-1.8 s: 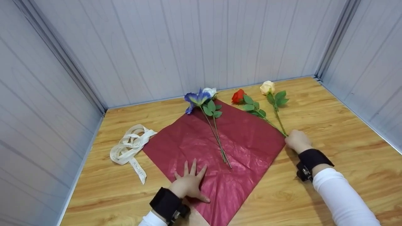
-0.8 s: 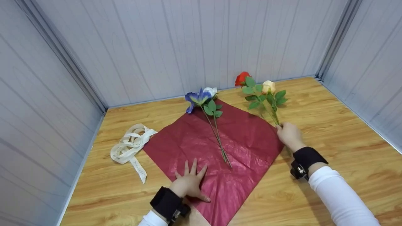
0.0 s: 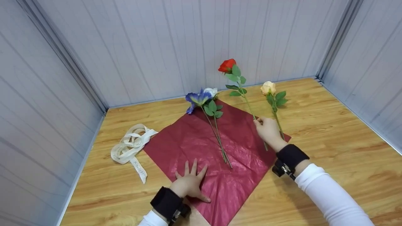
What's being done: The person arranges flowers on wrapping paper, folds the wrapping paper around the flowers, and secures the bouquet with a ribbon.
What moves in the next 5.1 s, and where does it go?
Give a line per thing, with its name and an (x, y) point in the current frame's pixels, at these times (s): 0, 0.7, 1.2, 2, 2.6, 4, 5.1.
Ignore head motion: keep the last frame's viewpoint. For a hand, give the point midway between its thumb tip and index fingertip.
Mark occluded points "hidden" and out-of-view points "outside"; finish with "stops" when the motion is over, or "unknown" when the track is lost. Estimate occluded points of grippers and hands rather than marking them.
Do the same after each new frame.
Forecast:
red rose: (239, 90) (225, 98) (227, 105) (224, 109) (223, 111) stops
right hand: (253, 121) (236, 130) (234, 135) (229, 140) (226, 143) (223, 148) (227, 145)

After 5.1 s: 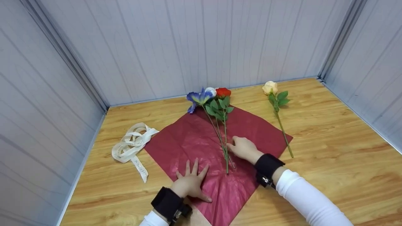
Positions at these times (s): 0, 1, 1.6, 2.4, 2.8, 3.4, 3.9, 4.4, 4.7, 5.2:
cream rose: (277, 108) (277, 108) (277, 108) (277, 108) (276, 109) (274, 109) (262, 100) (254, 86) (242, 84) (228, 93)
right hand: (229, 145) (257, 137) (272, 134) (280, 143) (278, 146) (275, 142) (267, 133) (258, 128) (246, 128) (233, 136)

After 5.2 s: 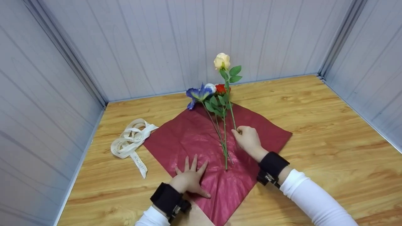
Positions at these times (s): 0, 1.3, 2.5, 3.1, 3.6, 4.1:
cream rose: (228, 90) (218, 107) (217, 109) (220, 110) stops
right hand: (232, 132) (223, 146) (225, 151) (230, 157) (235, 169) (240, 178)

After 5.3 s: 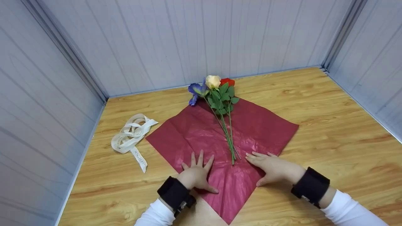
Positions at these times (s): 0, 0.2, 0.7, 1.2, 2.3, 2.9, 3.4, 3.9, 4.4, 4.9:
dark red wrapping paper: (221, 144) (221, 144) (222, 144) (222, 142) (223, 137) stops
right hand: (248, 170) (249, 170) (251, 168) (252, 171) (264, 155) (262, 154) (261, 153) (253, 148) (211, 174) (227, 168)

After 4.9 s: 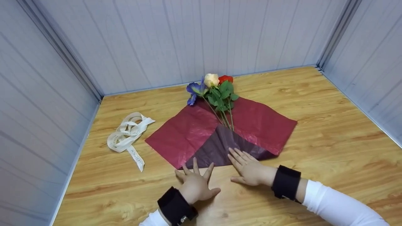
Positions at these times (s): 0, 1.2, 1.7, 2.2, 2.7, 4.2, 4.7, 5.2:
left hand: (216, 176) (215, 176) (212, 174) (171, 155) (154, 151) (192, 158) (181, 147) (206, 157)

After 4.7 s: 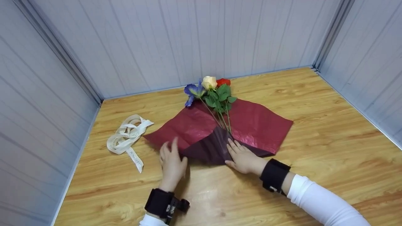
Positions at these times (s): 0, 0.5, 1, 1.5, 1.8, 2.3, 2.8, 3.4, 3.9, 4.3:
red rose: (227, 101) (227, 101) (227, 101) (227, 101) (227, 101) (227, 101) (227, 101) (218, 86) (207, 95) (206, 96)
cream rose: (217, 104) (217, 104) (217, 104) (217, 104) (217, 104) (217, 104) (217, 104) (205, 86) (193, 96) (191, 97)
dark red wrapping paper: (219, 134) (219, 132) (224, 129) (234, 123) (236, 120) (236, 121) (236, 122) (232, 124) (224, 133) (224, 133)
left hand: (179, 148) (203, 157) (206, 143) (229, 130) (231, 138) (230, 146) (231, 149) (227, 157) (222, 146) (223, 153)

